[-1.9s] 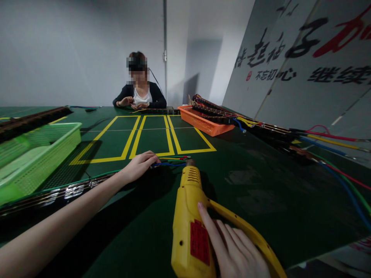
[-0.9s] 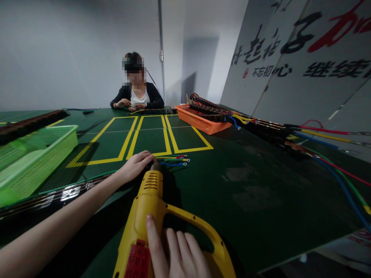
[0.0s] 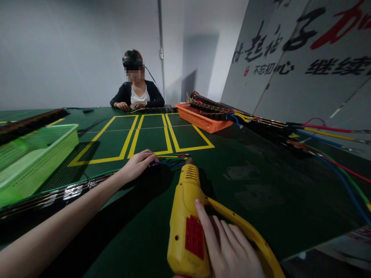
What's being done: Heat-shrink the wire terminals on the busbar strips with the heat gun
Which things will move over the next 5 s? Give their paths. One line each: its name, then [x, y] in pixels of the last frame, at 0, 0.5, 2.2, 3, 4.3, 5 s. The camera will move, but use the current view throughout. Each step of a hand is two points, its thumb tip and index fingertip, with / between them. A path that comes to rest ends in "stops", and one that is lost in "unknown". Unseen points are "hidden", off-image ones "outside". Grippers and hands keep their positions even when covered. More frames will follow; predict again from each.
yellow heat gun: [188, 216] [151, 224] [154, 214] [188, 202] [195, 203] [158, 218]
left hand: [157, 154]/[158, 163] [157, 153]/[158, 162] [164, 158]/[168, 154] [163, 157]/[166, 151] [163, 158]/[165, 153] [164, 159]/[165, 155]
right hand: outside/[205, 203] [154, 248]/[160, 212] [175, 243]/[164, 208] [176, 251]/[200, 188] [185, 250]/[206, 188] [174, 250]/[171, 205]

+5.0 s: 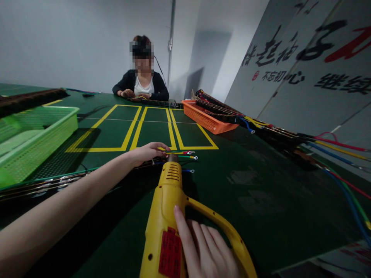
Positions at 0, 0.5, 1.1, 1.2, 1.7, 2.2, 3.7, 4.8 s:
yellow heat gun: [167, 219] [197, 208] [173, 215] [167, 220] [178, 216] [203, 204] [204, 204] [179, 216]
right hand: [184, 254]/[181, 206] [183, 263]/[209, 194] [178, 257]/[186, 204] [191, 246]/[181, 208] [195, 250]/[192, 203] [191, 250]/[219, 188] [191, 249]/[220, 190] [190, 253]/[191, 201]

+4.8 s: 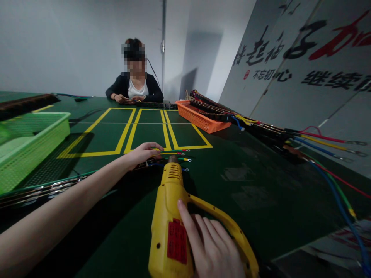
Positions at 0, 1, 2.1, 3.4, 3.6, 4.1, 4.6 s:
yellow heat gun: [171, 215] [173, 214] [193, 205] [145, 222] [160, 218] [183, 204] [191, 207]
left hand: [165, 152]/[164, 150] [165, 152]/[166, 156] [163, 149]/[161, 157] [160, 142]/[161, 158] stops
right hand: [182, 250]/[183, 200] [168, 260]/[186, 200] [183, 259]/[205, 188] [166, 250]/[155, 212] [162, 269]/[169, 204] [170, 269]/[195, 190] outside/[200, 186]

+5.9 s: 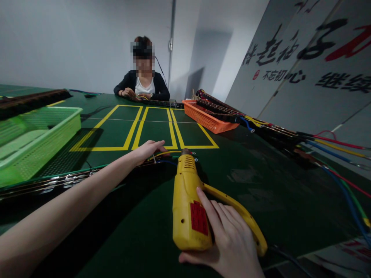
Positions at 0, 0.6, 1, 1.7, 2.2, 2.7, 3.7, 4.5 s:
yellow heat gun: [190, 201] [174, 211] [158, 218] [187, 204] [181, 206] [152, 217] [182, 207] [154, 216]
right hand: [178, 261]/[201, 188] [160, 276]/[186, 199] [175, 249]/[166, 209] [170, 272]/[198, 192] [160, 272]/[193, 195] [171, 250]/[161, 211] outside/[210, 203] [190, 274]/[197, 236]

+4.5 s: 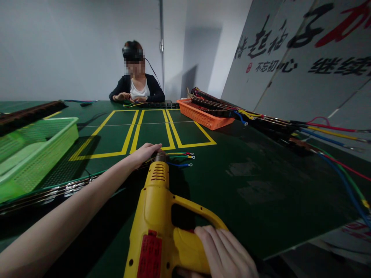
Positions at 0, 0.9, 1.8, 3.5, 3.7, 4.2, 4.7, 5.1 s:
yellow heat gun: [153, 216] [182, 206] [152, 216] [153, 213] [155, 213] [170, 202] [139, 221] [157, 213]
right hand: [190, 269]/[197, 233] [212, 241]/[220, 219] [180, 267]/[195, 229] [180, 266]/[195, 229] [183, 260]/[197, 226] [195, 241]/[208, 218] outside/[184, 235] [181, 265]/[198, 228]

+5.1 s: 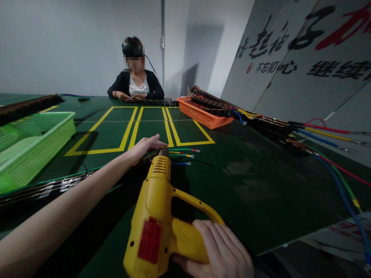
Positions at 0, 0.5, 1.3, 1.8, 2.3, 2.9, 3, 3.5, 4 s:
yellow heat gun: [154, 208] [187, 194] [143, 213] [162, 208] [189, 195] [154, 209] [144, 213] [158, 208] [191, 194]
right hand: [177, 259]/[195, 224] [209, 232]/[222, 213] [165, 260]/[185, 225] [188, 251]/[202, 222] [213, 230]/[225, 213] [175, 258]/[195, 225] [167, 265]/[188, 227] [180, 256]/[199, 226] [214, 228]/[227, 213]

